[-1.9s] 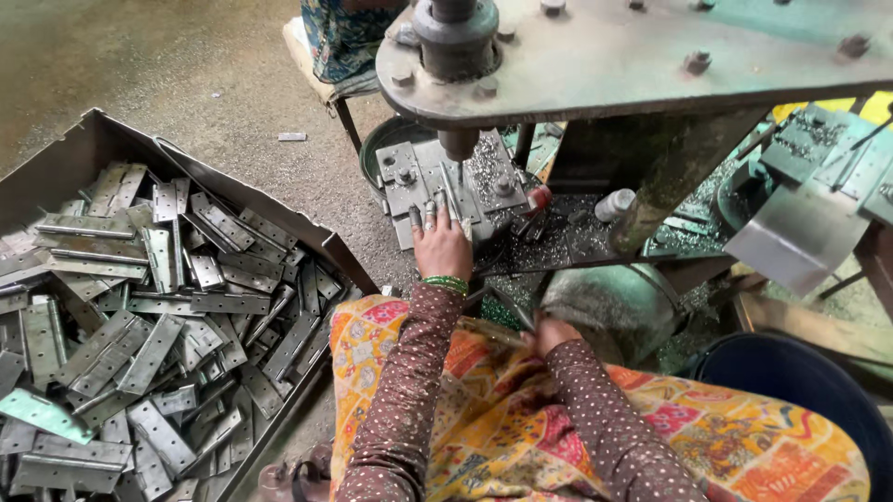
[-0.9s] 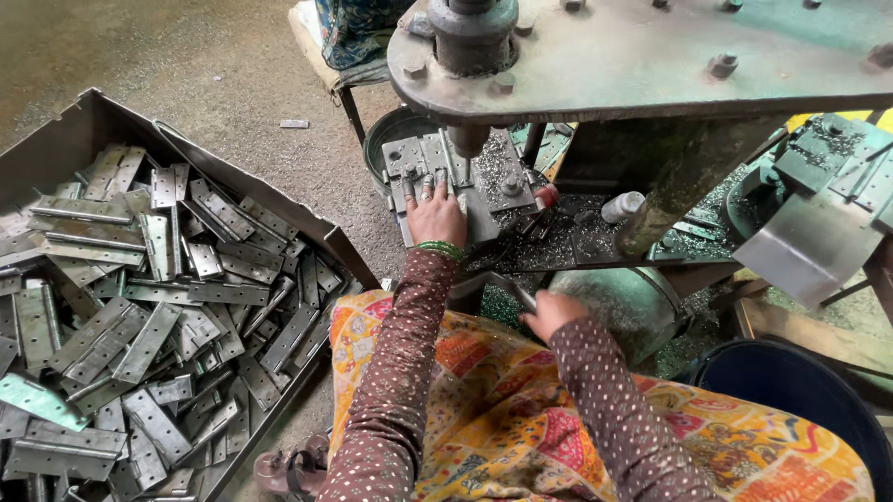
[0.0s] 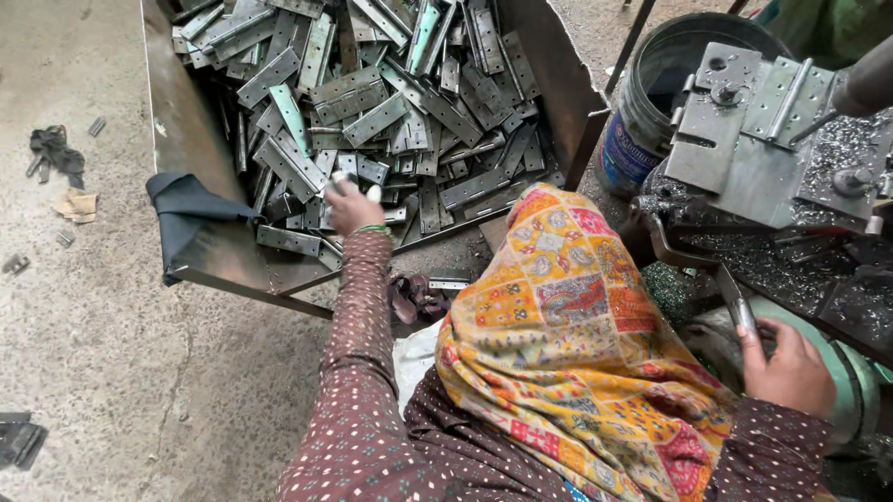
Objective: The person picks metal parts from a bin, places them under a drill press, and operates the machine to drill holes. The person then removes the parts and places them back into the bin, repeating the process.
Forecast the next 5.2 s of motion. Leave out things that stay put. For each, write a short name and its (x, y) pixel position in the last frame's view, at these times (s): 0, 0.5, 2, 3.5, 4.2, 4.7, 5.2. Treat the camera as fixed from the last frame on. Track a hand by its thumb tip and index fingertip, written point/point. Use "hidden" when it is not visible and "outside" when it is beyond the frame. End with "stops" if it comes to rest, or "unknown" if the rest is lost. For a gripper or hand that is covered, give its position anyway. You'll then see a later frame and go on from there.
drill press feed lever: (734, 300) (745, 302) (706, 304) (712, 295) (705, 301) (697, 302) (684, 322)
greenish steel hinge: hidden (349, 179) (748, 177) (747, 155) (755, 148) (758, 130) (761, 124)
left hand: (368, 199)/(346, 181) (339, 210)/(326, 194) (718, 227)/(716, 196) (720, 196)/(715, 178) (722, 196)/(720, 182) (731, 183)/(718, 177) (726, 183)/(722, 173)
right hand: (746, 332)/(764, 337) (752, 330)/(772, 335) (697, 339)/(723, 340) (700, 336)/(719, 340) (691, 338)/(712, 344) (688, 335)/(711, 339) (674, 344)/(692, 349)

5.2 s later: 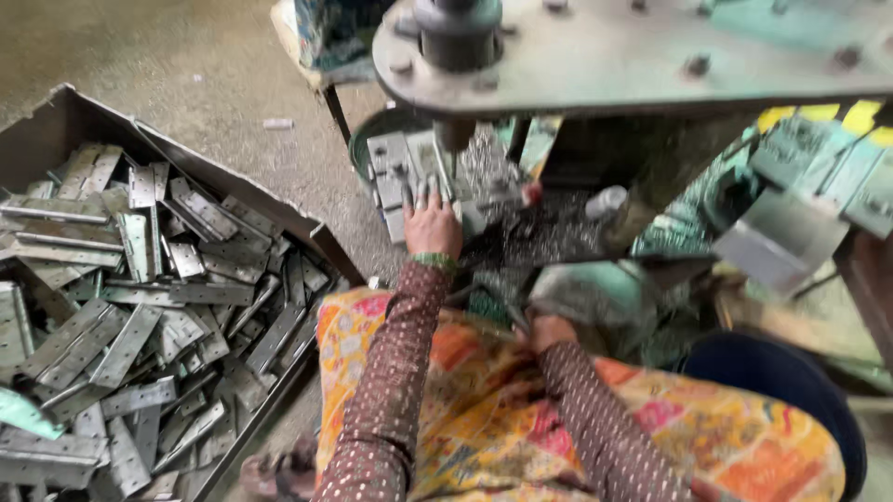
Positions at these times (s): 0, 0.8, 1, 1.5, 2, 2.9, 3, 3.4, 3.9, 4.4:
drill press feed lever: (511, 310) (509, 302) (506, 293) (504, 289) (508, 286) (503, 301) (504, 303) (503, 284) (504, 297) (505, 307)
greenish steel hinge: (437, 167) (437, 152) (438, 152) (488, 238) (411, 194) (449, 198) (448, 197) (443, 192) (440, 180) (432, 170)
left hand: (447, 212)/(443, 206) (439, 195)/(435, 198) (443, 197)/(437, 201) (471, 256)/(465, 247) (427, 221)/(428, 191) (459, 238)/(444, 219) (458, 241)/(444, 222) (445, 226)/(439, 212) (448, 217)/(443, 212) (451, 215)/(443, 210)
right hand: (516, 330)/(530, 323) (517, 326)/(531, 319) (515, 313)/(533, 305) (528, 283)/(545, 267) (526, 284)/(539, 272) (512, 330)/(531, 316) (511, 328)/(530, 320) (519, 316)/(532, 312) (520, 324)/(532, 313) (516, 329)/(532, 321)

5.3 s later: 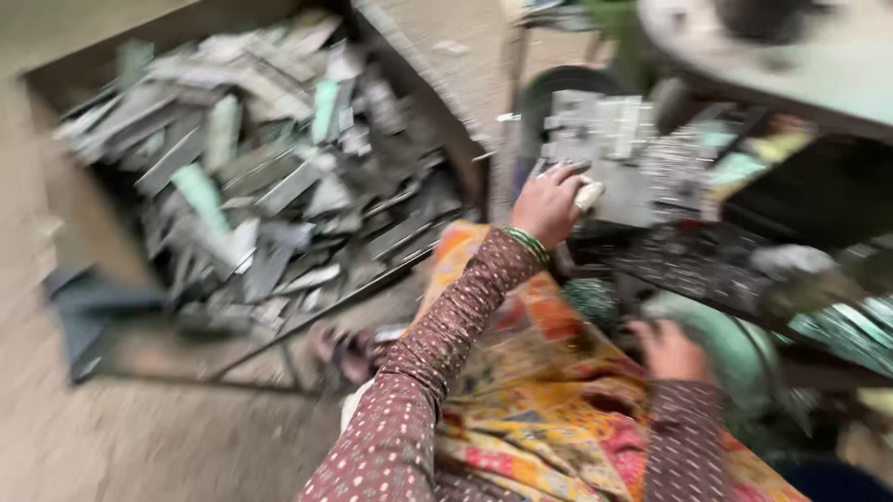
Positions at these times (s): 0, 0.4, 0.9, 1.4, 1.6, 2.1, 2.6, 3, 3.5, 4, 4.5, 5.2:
drill press feed lever: (631, 304) (653, 284) (663, 289) stops
folded dark steel hinge: hidden hidden hidden hidden hidden (306, 256) (296, 265) (352, 234) (369, 215) (396, 210) (299, 265) (274, 308)
left hand: (563, 203)/(568, 185) (359, 247)/(329, 228) (316, 258)/(322, 231) (315, 268)/(282, 252) (304, 272)/(279, 256) (318, 282)/(295, 266) (297, 286)/(279, 274) (341, 251)/(324, 232) (386, 247)/(359, 213) (398, 246)/(377, 213) (297, 292)/(283, 262) (244, 329)/(253, 309)
right hand: (640, 326)/(651, 321) (669, 318)/(689, 319) (675, 320)/(694, 321) (675, 323)/(694, 323) (673, 321)/(694, 324) (671, 320)/(693, 319) (670, 320)/(691, 318) (672, 321)/(695, 320) (667, 322)/(691, 319) (667, 324)/(691, 323) stops

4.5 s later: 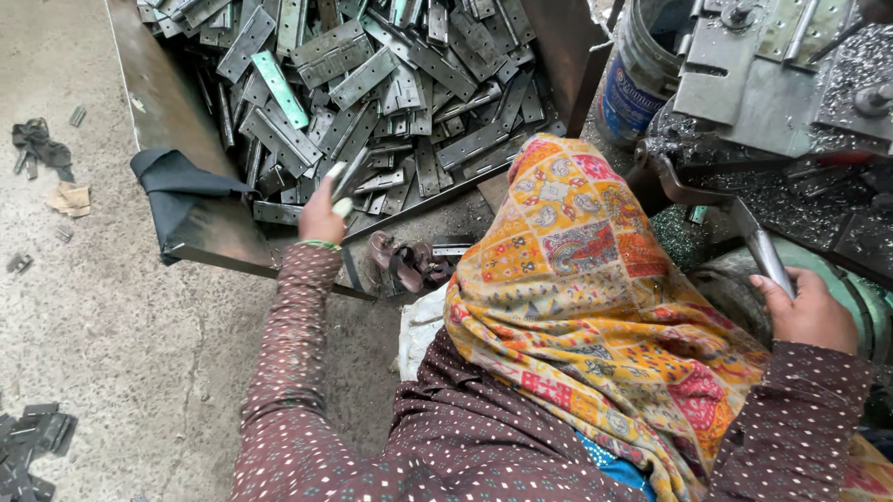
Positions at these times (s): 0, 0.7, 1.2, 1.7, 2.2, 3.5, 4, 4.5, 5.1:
drill press feed lever: (754, 237) (753, 243) (772, 231) (790, 228) (759, 198) (748, 266) (743, 260) (737, 256) (740, 263)
folded dark steel hinge: (350, 174) (322, 219) (297, 239) (297, 239) (297, 239) hidden hidden hidden hidden
silver steel hinge: hidden hidden hidden hidden hidden (357, 151) (709, 89) (728, 89) (754, 141)
left hand: (346, 204)/(333, 171) (293, 238)/(301, 219) (338, 209)/(336, 187) (351, 220)/(342, 207) (345, 216)/(337, 201) (348, 125)/(332, 98) (713, 32)/outside (708, 132)/(691, 84) (747, 187)/(733, 139)
right hand: (757, 279)/(787, 281) (755, 284)/(786, 287) (781, 280)/(811, 284) (789, 242)/(799, 231) (752, 229)/(771, 243) (739, 305)/(774, 310) (739, 297)/(766, 302) (734, 298)/(760, 302) (739, 306)/(768, 308)

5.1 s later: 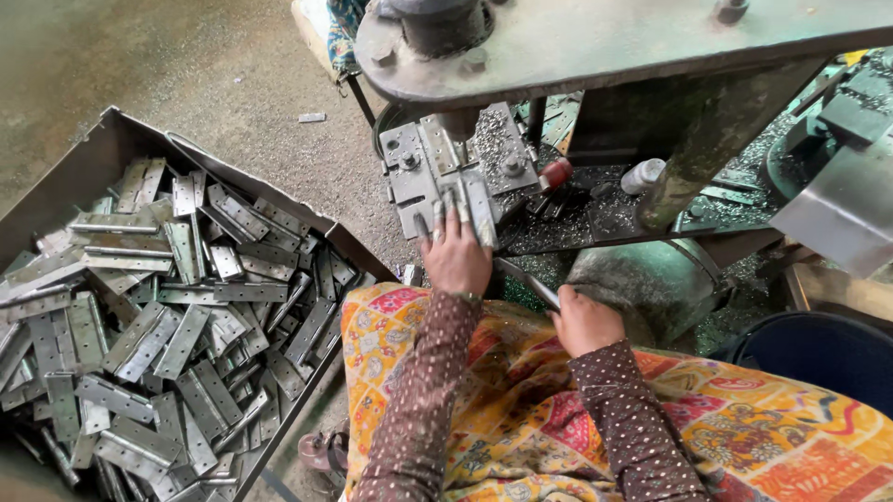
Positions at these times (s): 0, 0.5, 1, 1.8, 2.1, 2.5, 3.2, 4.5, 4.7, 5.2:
drill press feed lever: (530, 283) (525, 278) (524, 293) (521, 275) (527, 295) (520, 270) (514, 274) stops
silver steel hinge: (470, 206) (463, 190) (463, 195) (462, 178) (447, 162) (451, 155) (452, 160) (414, 195) (404, 198) (425, 196)
left hand: (489, 236)/(459, 212) (477, 217)/(454, 196) (468, 229)/(459, 215) (466, 205)/(460, 194) (459, 200)/(456, 193) (458, 196)/(454, 196) (468, 209)/(458, 214) (410, 188)/(395, 182) (433, 202)/(424, 184) (439, 224)/(413, 206)
right hand: (552, 313)/(569, 303) (545, 314)/(564, 311) (534, 318)/(554, 316) (539, 309)/(556, 304) (540, 327)/(555, 319) (536, 304)/(555, 297) (534, 286)/(558, 268) (532, 275)/(556, 257) stops

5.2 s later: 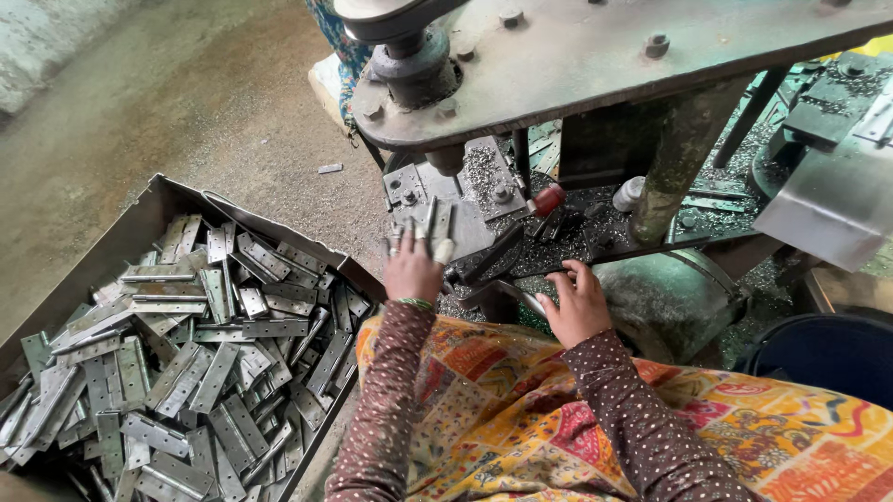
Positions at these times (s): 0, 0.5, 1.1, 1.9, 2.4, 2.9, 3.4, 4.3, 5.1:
drill press feed lever: (519, 294) (525, 297) (523, 298) (526, 308) (523, 299) (525, 300) (529, 310) (530, 302) (533, 294)
silver steel hinge: (428, 226) (458, 219) (455, 219) (445, 211) (446, 209) (446, 203) (445, 189) (414, 193) (414, 193)
left hand: (443, 251)/(418, 237) (478, 252)/(454, 235) (475, 256)/(454, 235) (458, 235)/(450, 223) (458, 238)/(450, 230) (460, 236)/(451, 223) (469, 229)/(460, 228) (429, 252)/(422, 242) (246, 392)/(224, 368)
right hand: (541, 294)/(556, 278) (548, 320)/(559, 288) (551, 328)/(560, 319) (538, 331)/(558, 325) (540, 329)/(555, 322) (540, 327)/(555, 318) (548, 334)/(559, 325) (543, 322)/(554, 309) (562, 305)/(561, 298)

